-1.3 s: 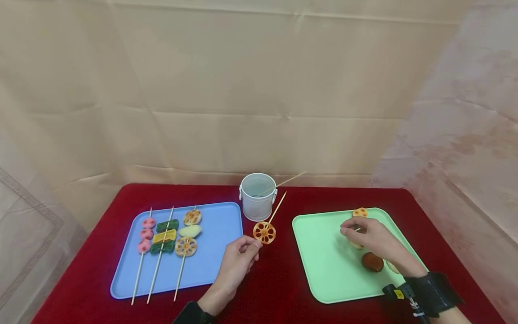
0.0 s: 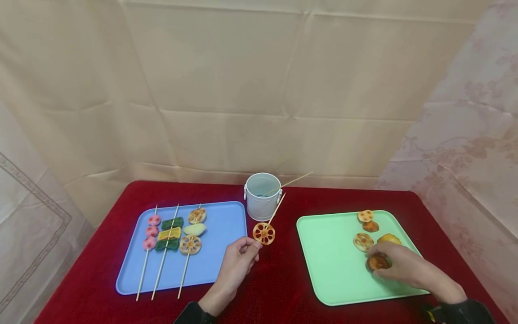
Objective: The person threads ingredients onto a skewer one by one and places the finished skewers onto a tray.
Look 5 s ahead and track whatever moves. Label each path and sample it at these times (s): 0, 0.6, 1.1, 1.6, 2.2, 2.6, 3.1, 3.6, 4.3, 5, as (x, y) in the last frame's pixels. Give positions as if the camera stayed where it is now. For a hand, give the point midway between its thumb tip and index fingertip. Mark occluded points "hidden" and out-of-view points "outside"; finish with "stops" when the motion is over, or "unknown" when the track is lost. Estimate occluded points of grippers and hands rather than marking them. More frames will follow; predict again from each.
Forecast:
bamboo skewer: (266, 229) (267, 229) (269, 230) (269, 230) (271, 233) stops
lotus root slice: (264, 233) (264, 234) (267, 235) (266, 235) (268, 238) (272, 241) (272, 243) (271, 242) stops
brown mushroom cap: (378, 262) (359, 239) (339, 223) (324, 216) (311, 206) (302, 202) (299, 202) (295, 203) (285, 215) (280, 221)
left hand: (261, 245) (262, 245) (264, 247) (264, 248) (265, 250) (268, 253) (268, 254) (267, 254) (268, 253) (266, 250)
right hand: (370, 267) (350, 240) (331, 221) (322, 205) (313, 202) (304, 198) (302, 197) (299, 199) (287, 210) (282, 216)

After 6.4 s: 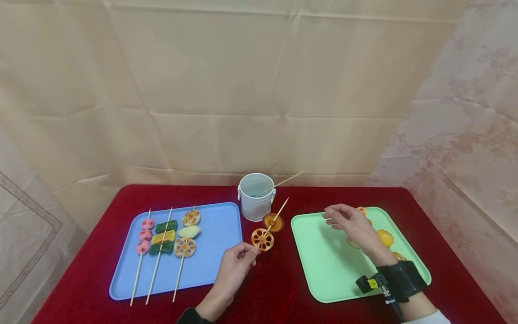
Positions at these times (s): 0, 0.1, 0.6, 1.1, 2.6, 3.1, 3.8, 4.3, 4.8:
lotus root slice: (354, 243) (354, 243) (354, 243) (354, 243) (355, 231) (345, 223) (325, 218) (309, 204) (298, 199)
right hand: (326, 212) (333, 213) (352, 220) (353, 228) (349, 230) (339, 215) (323, 213) (312, 201) (303, 195)

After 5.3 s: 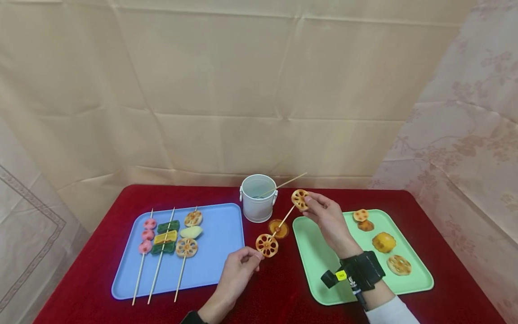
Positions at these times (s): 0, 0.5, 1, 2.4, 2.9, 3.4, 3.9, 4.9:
bamboo skewer: (270, 240) (270, 239) (271, 241) (270, 239) (271, 240) (270, 246) (251, 248) (214, 247)
lotus root slice: (267, 246) (267, 246) (266, 246) (265, 241) (265, 245) (263, 249) (244, 249) (210, 246)
brown mushroom cap: (278, 229) (278, 228) (278, 229) (278, 227) (276, 230) (274, 232) (252, 230) (211, 231)
lotus root slice: (300, 200) (299, 202) (290, 210) (289, 213) (287, 214) (284, 216) (261, 212) (213, 215)
left hand: (263, 257) (263, 258) (263, 257) (259, 252) (259, 256) (259, 261) (241, 263) (212, 260)
right hand: (306, 196) (304, 197) (295, 204) (292, 210) (289, 210) (288, 209) (294, 209) (289, 214)

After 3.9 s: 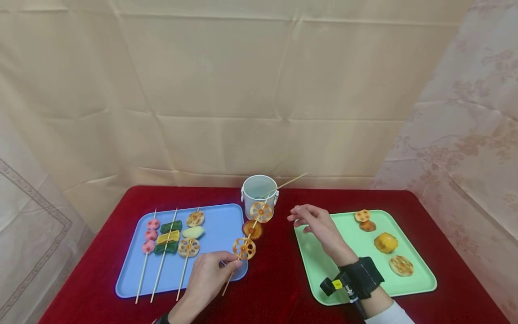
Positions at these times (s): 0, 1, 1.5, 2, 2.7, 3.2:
bamboo skewer: (246, 244) (211, 244) (210, 245) (211, 234) stops
lotus root slice: (244, 248) (211, 245) (210, 245) (212, 246) hidden hidden
brown mushroom cap: (253, 229) (213, 231) stops
lotus root slice: (261, 212) (215, 215) stops
left hand: (241, 262) (213, 259) (213, 260) (212, 237) (247, 225) (248, 226)
right hand: (294, 209) (289, 214) (289, 215) (296, 214) (296, 182) (293, 178)

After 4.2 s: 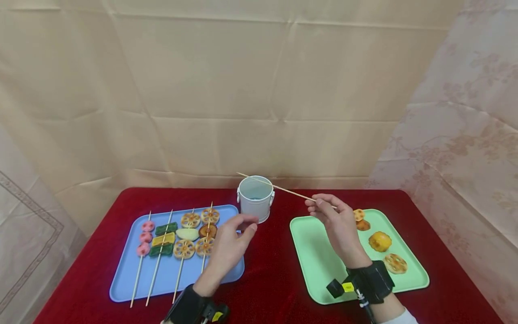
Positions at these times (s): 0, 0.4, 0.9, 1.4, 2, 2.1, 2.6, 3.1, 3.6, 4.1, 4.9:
bamboo skewer: (287, 191) (254, 200) (242, 208) (250, 217) (257, 225) (257, 225) (256, 227) (256, 228) (256, 229) (256, 235) (260, 244)
small orange lotus root piece: (359, 214) (359, 214) (359, 214) (359, 214) (359, 214) (359, 214) (357, 213) (355, 211) (347, 204) (323, 206) (289, 208)
left hand: (258, 221) (262, 212) (261, 214) (260, 227) (260, 234) (260, 235) (259, 234) (258, 236) (259, 237) (259, 241) (263, 251)
right hand: (314, 199) (293, 216) (284, 221) (316, 203) (348, 198) (352, 202) (356, 213) (356, 217) (348, 205) (323, 205) (294, 208)

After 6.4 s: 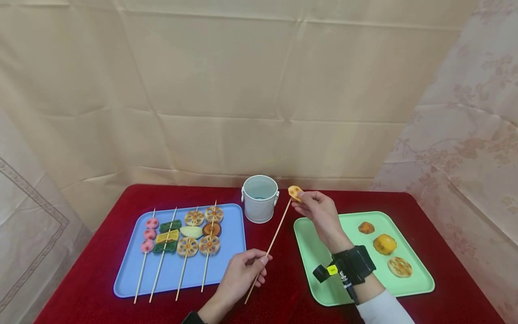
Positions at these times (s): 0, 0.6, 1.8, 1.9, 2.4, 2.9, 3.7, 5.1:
bamboo skewer: (268, 251) (269, 252) (268, 249) (268, 249) (268, 249) (273, 249) (267, 246) (261, 241)
small orange lotus root piece: (295, 193) (292, 194) (293, 197) (293, 196) (294, 199) (294, 196) (284, 208) (266, 223)
left hand: (271, 259) (271, 259) (272, 255) (272, 255) (272, 253) (277, 253) (271, 250) (264, 246)
right hand: (301, 194) (297, 195) (295, 196) (296, 196) (297, 199) (293, 194) (281, 206) (262, 224)

